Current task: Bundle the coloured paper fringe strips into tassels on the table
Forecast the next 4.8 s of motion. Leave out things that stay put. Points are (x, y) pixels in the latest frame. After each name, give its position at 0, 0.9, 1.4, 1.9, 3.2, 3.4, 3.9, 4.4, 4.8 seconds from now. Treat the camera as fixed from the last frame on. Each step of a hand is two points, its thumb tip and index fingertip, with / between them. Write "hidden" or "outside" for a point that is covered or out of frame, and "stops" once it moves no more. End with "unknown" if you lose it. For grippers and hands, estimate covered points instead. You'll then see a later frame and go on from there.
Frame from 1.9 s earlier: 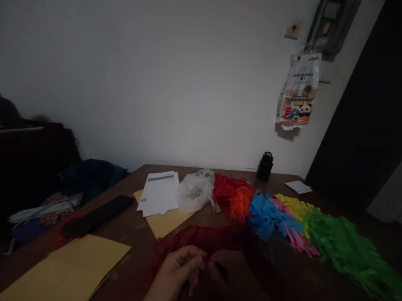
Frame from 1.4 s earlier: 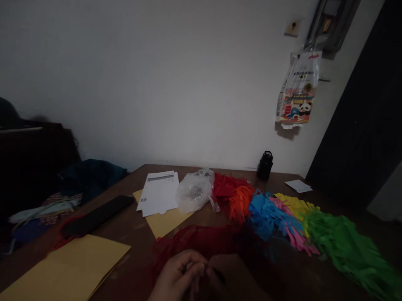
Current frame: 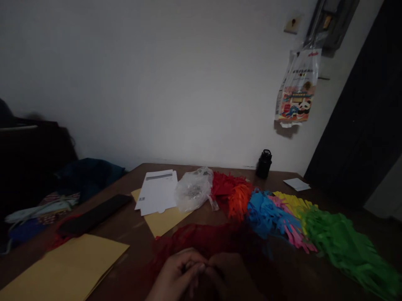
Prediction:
red paper fringe tassel: (203, 273) (201, 271) (201, 271) (201, 271) (177, 229) stops
red paper fringe sheet: (208, 238) (208, 238) (208, 238) (208, 238) (204, 251) (205, 250) (210, 278) (206, 275) (208, 278)
left hand: (209, 263)/(207, 273) (205, 252)/(201, 270) (205, 257)/(202, 270) (207, 256)/(201, 269) unknown
right hand: (208, 270)/(209, 282) (209, 274)/(204, 277) (210, 266)/(209, 272) (212, 264)/(211, 270) (228, 273)/(218, 263) (220, 265)/(216, 269) (224, 293)/(220, 300) (221, 267)/(217, 266) (234, 261)/(225, 251)

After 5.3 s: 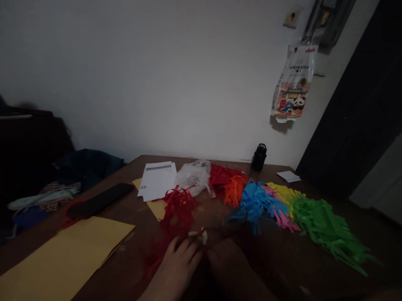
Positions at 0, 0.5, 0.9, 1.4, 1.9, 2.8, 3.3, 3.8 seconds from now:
red paper fringe sheet: (204, 258) (201, 254) (200, 253) (198, 262) (203, 261) (200, 270) (200, 267) (205, 268)
left hand: (198, 260)/(201, 255) (183, 257)/(185, 262) (186, 244)/(187, 247) (192, 258)/(193, 261) (184, 258)/(186, 266) (188, 273)/(193, 280) (195, 267)/(191, 277) (189, 266)/(194, 275)
right hand: (207, 254)/(208, 260) (219, 251)/(211, 248) (215, 241)/(211, 237) (200, 256)/(203, 255) (222, 252)/(220, 257) (204, 262)/(206, 267) unknown

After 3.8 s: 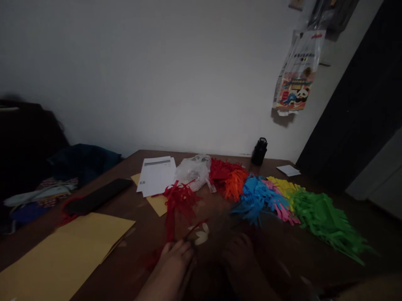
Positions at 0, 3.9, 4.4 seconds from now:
red paper fringe sheet: (207, 261) (203, 222) (202, 232)
left hand: (192, 259)/(196, 267) (198, 177)/(195, 179) (199, 213)/(196, 213)
right hand: (221, 254)/(223, 264) (203, 213)/(201, 217) (206, 216)/(202, 224)

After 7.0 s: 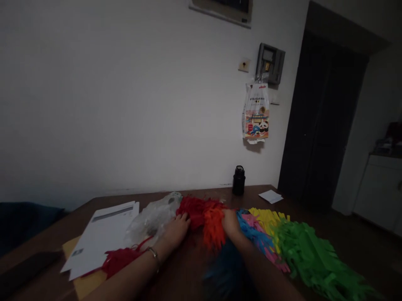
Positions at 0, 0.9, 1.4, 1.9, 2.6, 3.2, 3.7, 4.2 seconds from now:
orange paper fringe stack: hidden (208, 246) (205, 256) (197, 252) (218, 258) (210, 268) (203, 271) (203, 278)
left hand: (190, 227)/(192, 224) (197, 242)/(195, 243) (197, 255)/(198, 251) (181, 236)/(184, 243) (183, 273)/(194, 262) (199, 258)/(194, 276) (198, 266)/(200, 271) (200, 268)/(198, 270)

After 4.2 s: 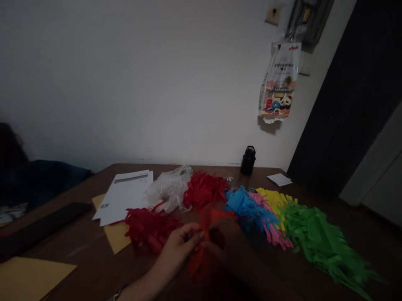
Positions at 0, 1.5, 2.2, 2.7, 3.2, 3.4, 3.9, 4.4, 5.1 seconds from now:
left hand: (208, 234)/(206, 235) (208, 237)/(204, 242) (207, 238)/(204, 243) (208, 239)/(205, 243) (209, 239)/(205, 245) (210, 239)/(205, 245) (209, 240)/(206, 246) (208, 240)/(205, 246) (199, 238)/(198, 237)
right hand: (205, 243)/(209, 235) (211, 240)/(209, 241) (211, 240)/(210, 244) (212, 241)/(212, 245) (211, 242)/(210, 244) (211, 242)/(210, 244) (212, 241)/(211, 244) (212, 241)/(213, 246) (218, 238)/(214, 237)

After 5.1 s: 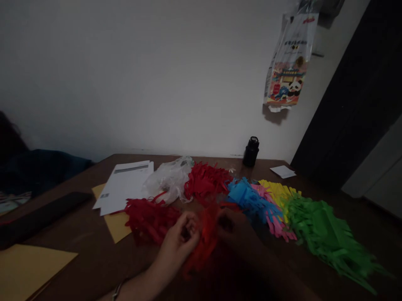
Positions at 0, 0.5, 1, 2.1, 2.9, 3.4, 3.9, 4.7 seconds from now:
left hand: (199, 230)/(198, 228) (207, 229)/(201, 240) (208, 228)/(201, 241) (209, 232)/(204, 240) (210, 235)/(206, 239) (212, 234)/(206, 238) (209, 235)/(205, 237) (204, 235)/(203, 240)
right hand: (219, 230)/(215, 229) (217, 233)/(209, 234) (216, 234)/(209, 235) (217, 233)/(208, 232) (217, 233)/(208, 232) (217, 232)/(208, 232) (216, 233)/(208, 233) (216, 230)/(214, 232)

